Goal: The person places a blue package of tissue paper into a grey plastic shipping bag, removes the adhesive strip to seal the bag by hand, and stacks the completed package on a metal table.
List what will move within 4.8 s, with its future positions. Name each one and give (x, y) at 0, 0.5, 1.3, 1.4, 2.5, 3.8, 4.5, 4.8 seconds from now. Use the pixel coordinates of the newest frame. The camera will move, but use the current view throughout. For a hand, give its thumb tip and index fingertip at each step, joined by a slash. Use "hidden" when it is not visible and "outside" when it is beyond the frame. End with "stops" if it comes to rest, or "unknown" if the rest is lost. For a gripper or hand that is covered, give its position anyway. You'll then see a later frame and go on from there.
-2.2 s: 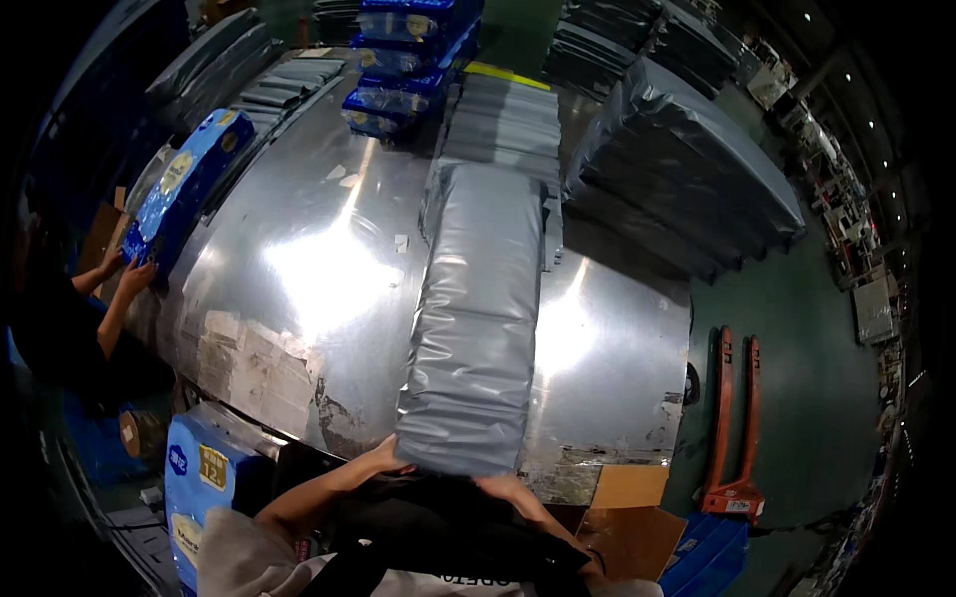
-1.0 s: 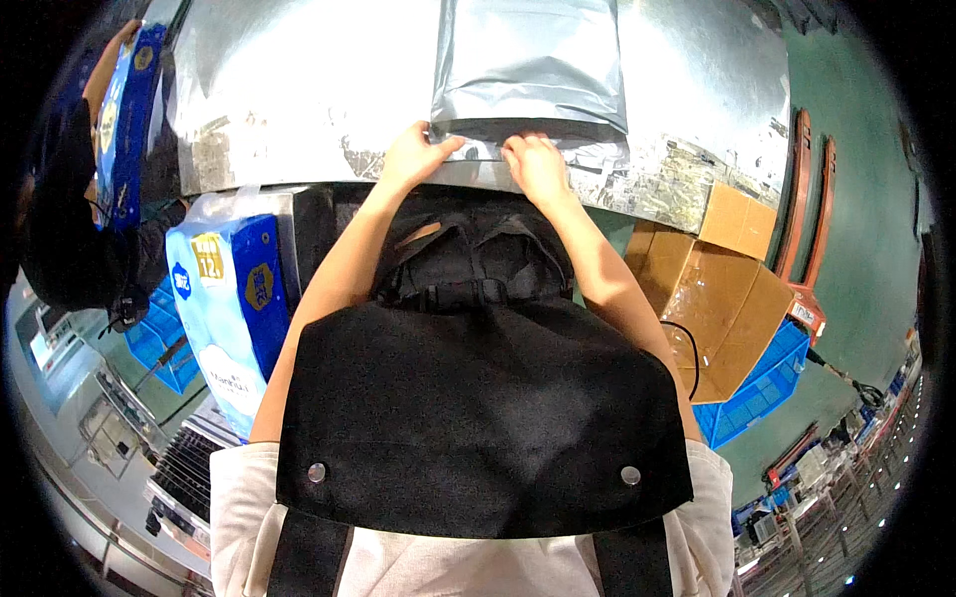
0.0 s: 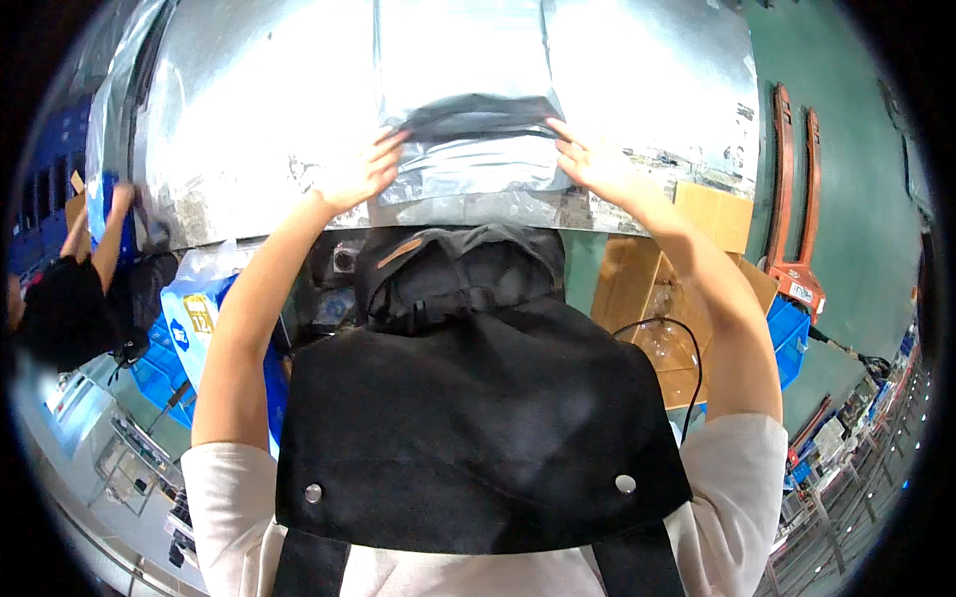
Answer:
grey plastic shipping bag: (466, 63) (457, 12) (580, 93) (592, 100) hidden hidden hidden hidden
blue tissue paper package: (202, 336) (202, 336) (202, 336) (202, 336) (181, 140) hidden outside outside
left hand: (379, 173)/(396, 160) (382, 43)/(377, 39) (358, 46)/(362, 56) (374, 42)/(380, 53) (223, 5)/(207, 12) (139, 36)/(185, 16) outside outside
right hand: (575, 160)/(552, 147) (529, 23)/(529, 22) (775, 148)/(746, 135) (778, 156)/(751, 140) (735, 56)/(746, 47) outside outside outside

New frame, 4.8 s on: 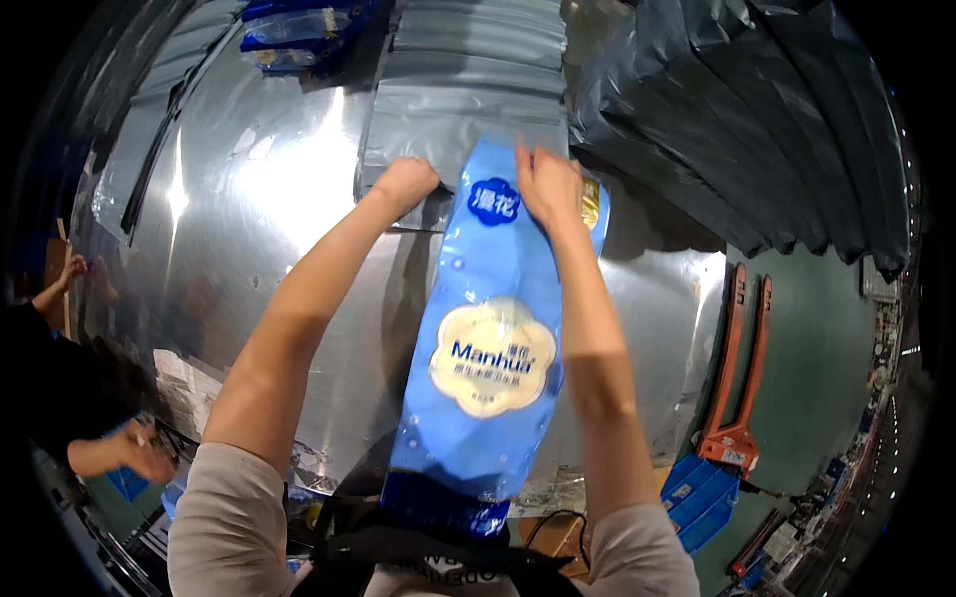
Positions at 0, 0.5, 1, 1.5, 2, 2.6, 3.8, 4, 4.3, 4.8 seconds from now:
blue tissue paper package: (493, 351) (428, 356) (428, 356) hidden hidden hidden hidden hidden hidden hidden
grey plastic shipping bag: (456, 127) (464, 112) (469, 115) (443, 379) (441, 400) (432, 441) (431, 474) (431, 474) (433, 465) (447, 341)
clear adhesive liner strip: hidden hidden hidden hidden hidden (403, 516) (562, 567) hidden hidden hidden
left hand: (421, 178)/(420, 175) (400, 174)/(405, 167) (389, 201)/(382, 202) (369, 531)/(365, 519) (364, 527)/(360, 527) (358, 515)/(358, 515) (333, 515)/(339, 515) (322, 509)/(319, 499) (368, 520)/(388, 517) (361, 451)/(363, 442)
right hand: (520, 151)/(533, 164) (537, 164)/(554, 132) (552, 199)/(548, 200) (478, 550)/(481, 540) (492, 543)/(499, 537) (431, 517)/(440, 500) (548, 570)/(557, 562) (551, 567)/(556, 559) (496, 536)/(479, 533) (512, 466)/(515, 460)

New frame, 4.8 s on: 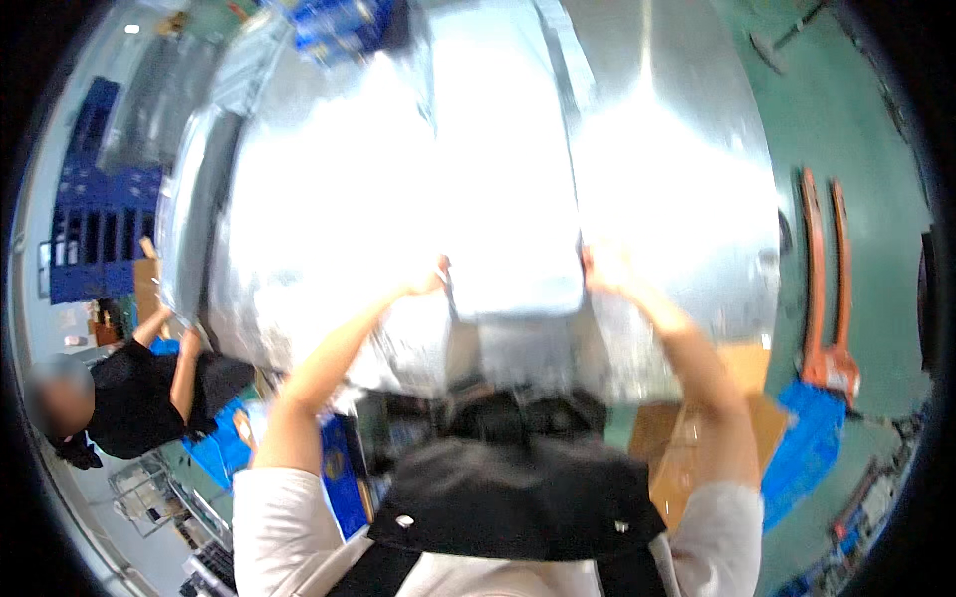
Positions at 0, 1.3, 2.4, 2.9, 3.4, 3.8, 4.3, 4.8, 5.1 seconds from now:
grey plastic shipping bag: (505, 172) (733, 142) (717, 82) stops
blue tissue paper package: hidden outside (263, 12) (257, 8) (252, 3) outside (456, 80) (561, 207) (565, 185)
grey plastic shipping bag: hidden (487, 81) (487, 81) (487, 81) (487, 81) (487, 81) (487, 81) (487, 81) (489, 59)
left hand: (442, 283)/(443, 276) (671, 134)/(666, 90) (302, 252)/(279, 247) (297, 247)/(276, 242) (298, 253)/(288, 239) (303, 251)/(284, 237) (335, 267)/(320, 256) (482, 154)/(484, 150) (473, 69)/(476, 62)
right hand: (587, 274)/(589, 271) (782, 170)/(789, 184) (288, 3)/outside outside outside outside (516, 230)/(517, 219) (598, 80)/(598, 55) (541, 20)/(550, 24)

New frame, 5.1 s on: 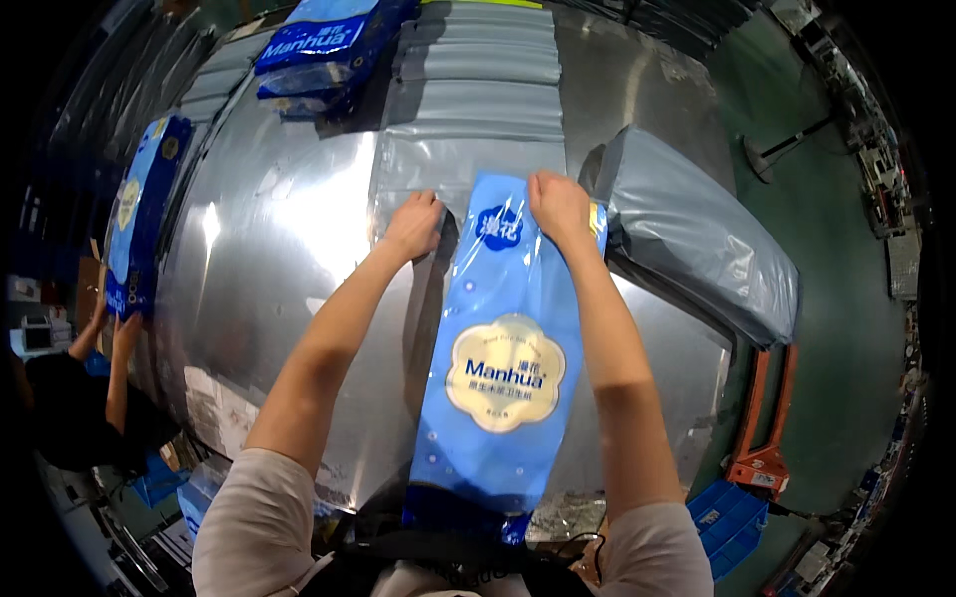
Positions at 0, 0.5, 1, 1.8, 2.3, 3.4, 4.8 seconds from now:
blue tissue paper package: (502, 370) (449, 369) (449, 369) hidden hidden hidden hidden
grey plastic shipping bag: (463, 157) (482, 135) (469, 143) (477, 320) (462, 352) (455, 385) (487, 363)
clear adhesive liner strip: hidden hidden hidden hidden (404, 557) (549, 593) hidden
left hand: (431, 222)/(438, 212) (428, 163)/(426, 157) (377, 205)/(374, 204) (389, 570)/(388, 552) (366, 551)/(363, 549) (362, 531)/(358, 531) (437, 457)/(438, 443)
right hand: (533, 182)/(542, 186) (456, 179)/(472, 164) (531, 202)/(530, 204) (449, 564)/(457, 560) (420, 552)/(429, 538) outside/(547, 589) (551, 425)/(546, 415)

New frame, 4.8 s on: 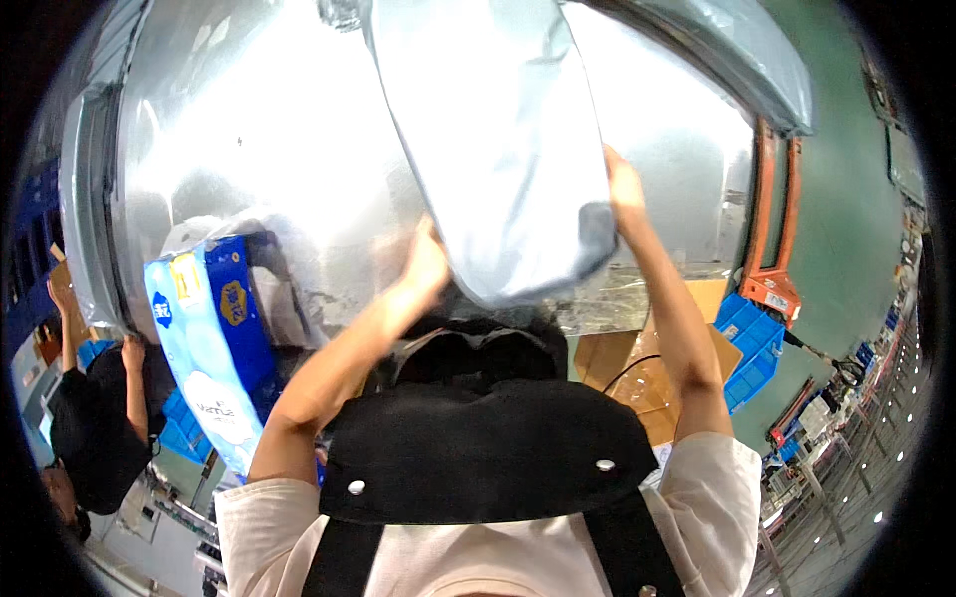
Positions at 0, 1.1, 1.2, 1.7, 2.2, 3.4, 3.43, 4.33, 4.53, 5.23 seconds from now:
grey plastic shipping bag: (493, 142) (743, 47) (752, 16) (743, 3) stops
blue tissue paper package: (212, 358) (212, 358) (212, 358) (172, 341) (185, 313) (433, 130) (450, 137) (430, 143) stops
left hand: (465, 227)/(460, 215) outside unknown
right hand: (603, 160)/(590, 154) (874, 202)/(864, 187) (879, 179)/(869, 165) (829, 463)/(826, 387) unknown

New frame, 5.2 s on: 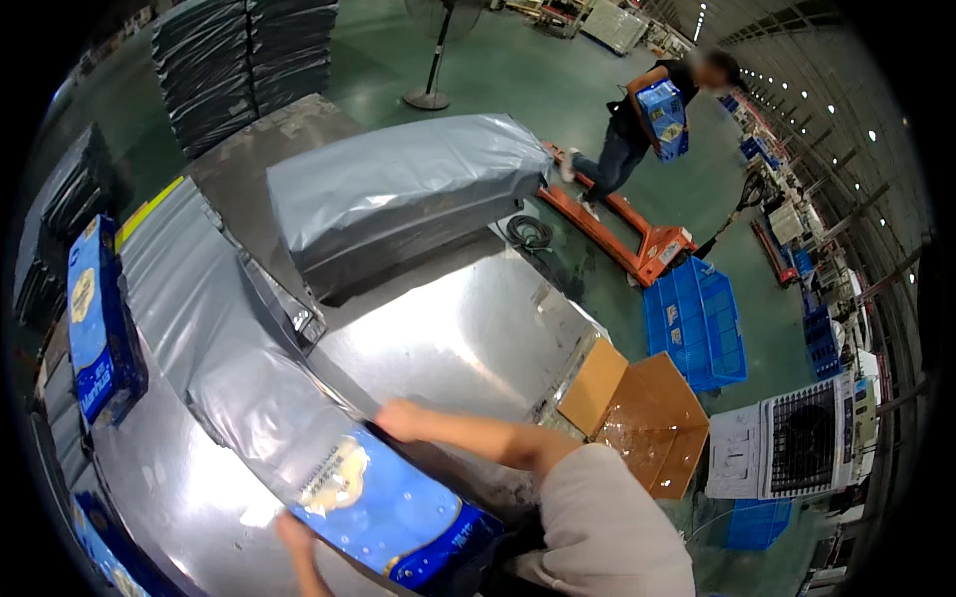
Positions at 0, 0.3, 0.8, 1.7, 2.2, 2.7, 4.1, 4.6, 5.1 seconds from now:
grey plastic shipping bag: (261, 396) (357, 484) (381, 480) (416, 508) (423, 506) (413, 509) (437, 465) (457, 482) (436, 201)
clear adhesive liner strip: hidden hidden hidden (476, 588) (642, 478) hidden hidden hidden hidden
left hand: (308, 516)/(303, 515) (487, 591)/(477, 583) outside outside outside outside/(448, 594) (300, 498)/(288, 494) (319, 554)/(316, 545) (198, 305)/(205, 302)
right hand: (390, 431)/(394, 428) (519, 550)/(510, 545) (530, 527)/(542, 518) (496, 573)/(491, 572) (643, 475)/(638, 463) (532, 524)/(516, 536) (536, 466)/(557, 438) (585, 385)/(567, 393) (629, 161)/(607, 155)

